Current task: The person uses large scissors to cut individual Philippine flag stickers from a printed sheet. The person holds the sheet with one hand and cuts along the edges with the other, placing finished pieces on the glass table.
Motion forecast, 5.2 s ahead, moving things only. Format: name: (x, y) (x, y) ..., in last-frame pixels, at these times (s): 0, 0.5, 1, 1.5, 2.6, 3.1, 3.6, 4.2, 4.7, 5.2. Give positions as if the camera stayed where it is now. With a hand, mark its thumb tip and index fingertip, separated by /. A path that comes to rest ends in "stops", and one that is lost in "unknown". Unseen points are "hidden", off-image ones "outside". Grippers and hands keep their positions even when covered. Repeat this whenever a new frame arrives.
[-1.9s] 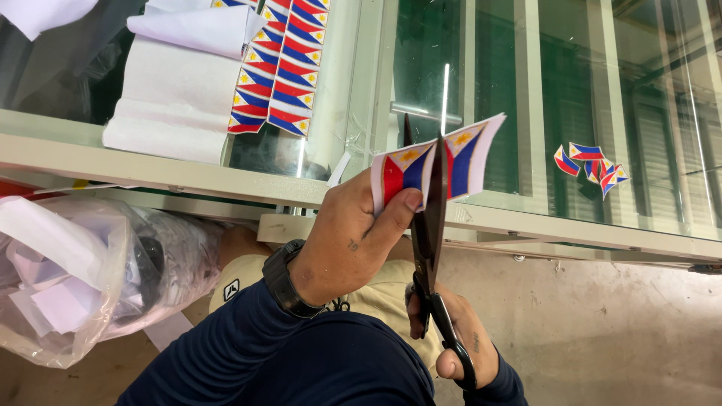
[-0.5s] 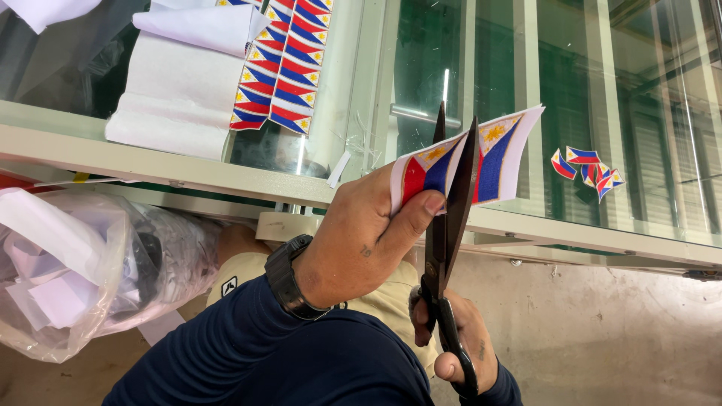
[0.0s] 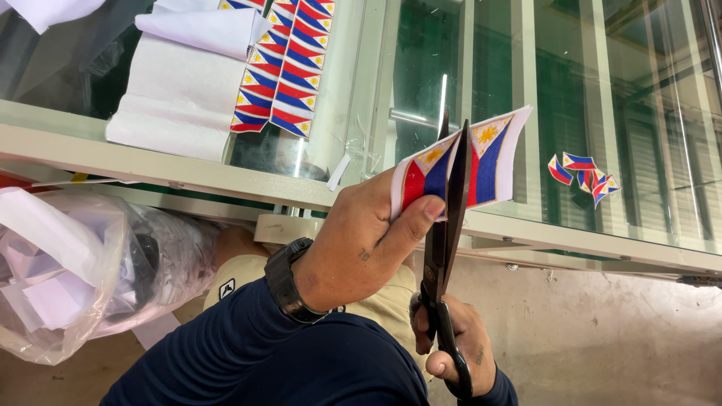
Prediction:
large black scissors: (438, 259) (431, 264) (434, 255) (434, 252) (435, 239) (421, 223) (396, 220) (490, 134) (508, 140) (485, 175)
Philippine flag sticker: (423, 178) (411, 179) (414, 192) (416, 196) (417, 194) (408, 174) (367, 162) (396, 237) (411, 206) (387, 186)
Philippine flag sticker: (493, 159) (481, 172) (484, 182) (485, 188) (481, 191) (460, 172) (384, 180) (384, 180) (384, 180) hidden
left hand: (436, 203)/(444, 187) (427, 165)/(428, 166) (434, 182)/(402, 196) (437, 183)/(411, 199) (434, 180)/(418, 194) (421, 162)/(428, 155) (377, 143)/(376, 141) (400, 235)/(387, 231) (404, 233)/(416, 202) (403, 191)/(410, 178)
right hand: (440, 363)/(428, 331) (448, 372)/(413, 318) (453, 373)/(415, 316) (442, 369)/(418, 323) (441, 349)/(414, 302) (425, 311)/(408, 288) (412, 271)/(389, 270) (424, 214)/(439, 194) (430, 209)/(444, 193) (424, 268)/(433, 243)

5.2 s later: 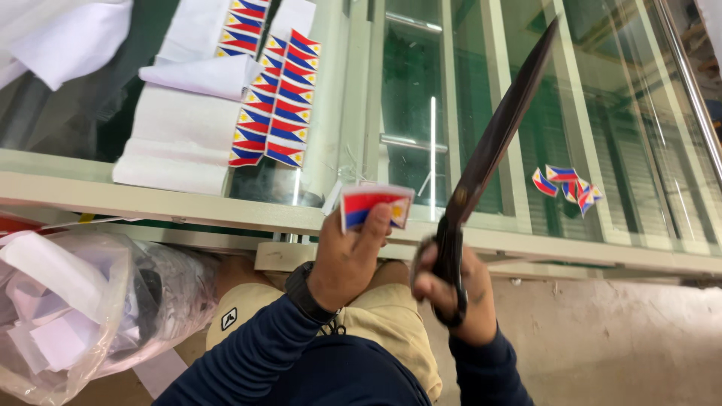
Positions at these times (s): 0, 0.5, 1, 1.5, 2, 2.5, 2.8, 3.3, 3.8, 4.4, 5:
large black scissors: (468, 192) (418, 258) (422, 262) (429, 262) (433, 266) (436, 265) (436, 263) (435, 261) (442, 256) (413, 264) (420, 263)
Philippine flag sticker: (376, 208) (373, 181) (388, 188) (401, 190) (405, 191) (407, 192) (406, 190) (401, 190) (389, 187) (365, 171) (386, 170)
left hand: (391, 211)/(397, 199) (389, 190)/(384, 177) (404, 192)/(394, 186) (417, 198)/(402, 197) (421, 198)/(407, 196) (424, 198)/(412, 192) (424, 199)/(412, 193) (418, 197)/(406, 195) (400, 196)/(399, 186) (369, 179)/(371, 181) (390, 176)/(375, 185)
right hand: (417, 284)/(426, 260) (427, 358)/(398, 309) (435, 369)/(401, 310) (438, 368)/(407, 310) (439, 370)/(413, 321) (440, 370)/(420, 326) (437, 369)/(423, 330) (434, 365)/(425, 331) (454, 360)/(424, 315) (429, 362)/(403, 312) (435, 364)/(408, 310)

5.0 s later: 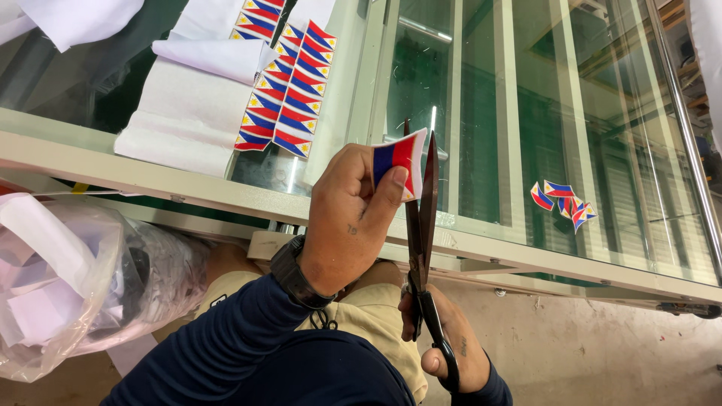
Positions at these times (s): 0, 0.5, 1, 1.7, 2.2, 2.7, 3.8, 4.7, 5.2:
large black scissors: (420, 262) (426, 260) (431, 263) (435, 263) (433, 260) (434, 258) (426, 261) (437, 256) (442, 263)
Philippine flag sticker: (399, 165) (412, 166) (415, 167) (416, 169) (420, 167) (421, 168) (425, 182) (436, 198) (447, 210)
left hand: (403, 171)/(387, 179) (418, 174)/(401, 184) (421, 175)/(404, 189) (424, 179)/(406, 193) (426, 174)/(407, 190) (428, 177)/(411, 192) (436, 188)/(406, 203) (445, 185)/(439, 184) (458, 196)/(457, 191)
right hand: (430, 360)/(403, 308) (434, 359)/(409, 310) (433, 361)/(420, 322) (428, 362)/(427, 327) (443, 365)/(414, 313) (436, 359)/(422, 318) (430, 362)/(416, 327) (448, 363)/(408, 293) (441, 371)/(417, 317)

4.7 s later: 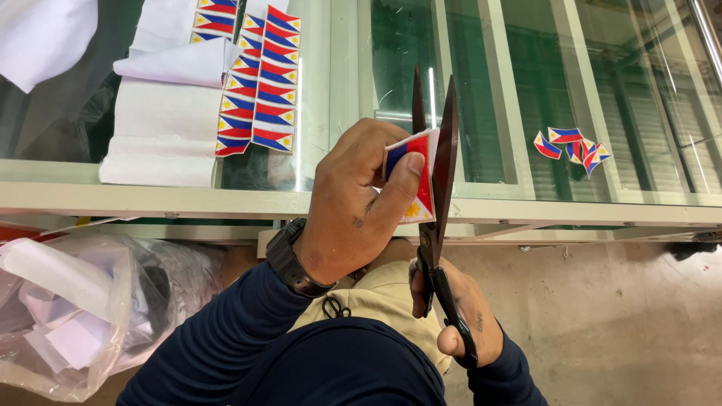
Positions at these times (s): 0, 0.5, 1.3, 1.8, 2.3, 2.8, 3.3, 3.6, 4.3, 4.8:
large black scissors: (432, 231) (439, 237) (438, 230) (439, 128) (457, 137) (414, 237) (421, 234) (422, 233) (426, 235) (427, 237)
Philippine flag sticker: (412, 175) (421, 187) (413, 190) (378, 243) (367, 200) (363, 161) (380, 169) (382, 169) (387, 171) (388, 172)
left hand: (417, 159)/(414, 159) (428, 170)/(430, 164) (418, 170)/(421, 163) (388, 237)/(361, 233) (388, 193)/(391, 195) (388, 158)/(398, 161) (405, 165)/(406, 163) (407, 164)/(407, 163) (414, 172)/(417, 165) (416, 170)/(420, 166)
right hand: (453, 340)/(412, 272) (448, 349)/(424, 295) (446, 336)/(427, 296) (401, 223)/(414, 197) (408, 233)/(417, 213) (439, 335)/(400, 289) (440, 343)/(408, 290) (439, 342)/(409, 291) (437, 343)/(419, 303) (435, 341)/(424, 308)

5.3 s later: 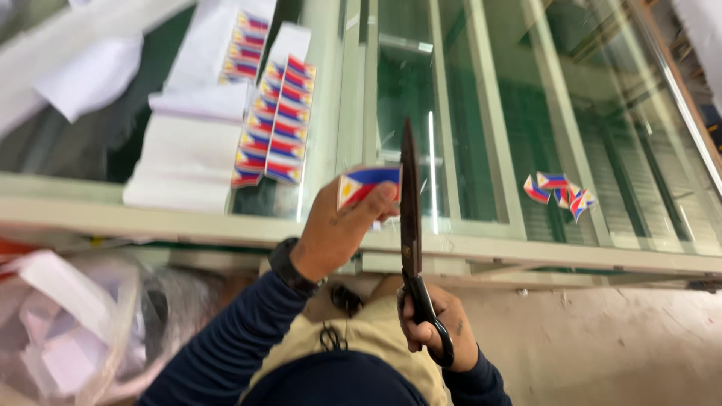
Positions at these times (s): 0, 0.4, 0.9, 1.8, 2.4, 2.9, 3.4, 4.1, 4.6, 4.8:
large black scissors: (412, 250) (434, 186) (468, 182) (639, 168) (435, 237) (450, 172) (423, 278) (419, 270) stops
Philippine flag sticker: (370, 187) (386, 233) (398, 238) (558, 176) (531, 182) stops
Philippine flag sticker: (366, 206) (366, 206) (366, 206) (366, 206) (382, 201) (378, 235) (374, 181) (394, 189) stops
left hand: (388, 187)/(394, 187) (394, 235)/(389, 252) (388, 216)/(396, 234) (372, 168)/(362, 164) (375, 188)/(374, 183) (378, 241)/(386, 240) (376, 198)/(383, 184) (400, 203)/(389, 207) (404, 203)/(392, 204) (405, 205)/(394, 203)
right hand: (424, 330)/(410, 314) (401, 252)/(407, 241) (416, 256)/(424, 239) (577, 177)/(577, 178) (428, 297)/(419, 280) (396, 251)/(408, 234) (449, 367)/(410, 324) (434, 363)/(407, 316) stops

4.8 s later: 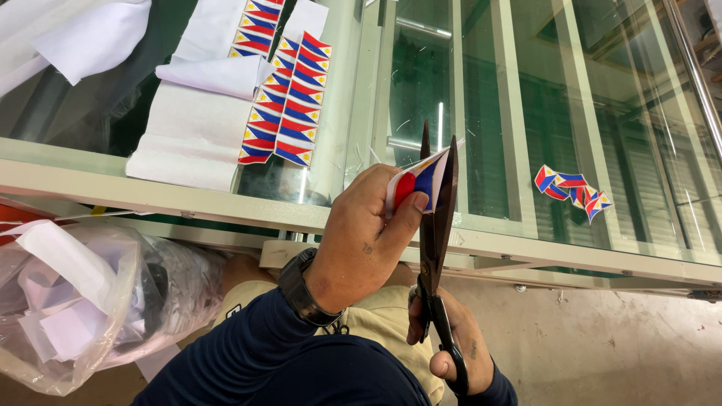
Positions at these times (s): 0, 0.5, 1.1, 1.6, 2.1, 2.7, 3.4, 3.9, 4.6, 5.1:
large black scissors: (432, 265) (434, 264) (436, 269) (438, 270) (443, 271) (441, 269) (435, 268) (437, 268) (437, 267) (518, 182)
Philippine flag sticker: (419, 185) (418, 183) (421, 185) (424, 186) (427, 186) (423, 185) (419, 218) (422, 219) (420, 223) (398, 272)
left hand: (425, 198)/(412, 194) (424, 196)/(414, 192) (423, 200)/(419, 192) (427, 202)/(423, 190) (427, 206)/(430, 197) (427, 204)/(426, 203) (429, 196)/(405, 214) (434, 197)/(411, 217) (433, 196)/(410, 219) (419, 285)/(392, 262)
right hand: (442, 364)/(411, 309) (440, 364)/(413, 312) (443, 366)/(420, 320) (442, 367)/(422, 322) (441, 366)/(430, 330) (433, 361)/(432, 332) (446, 376)/(415, 312) (442, 369)/(424, 321) (430, 361)/(428, 328) (434, 264)/(450, 239)

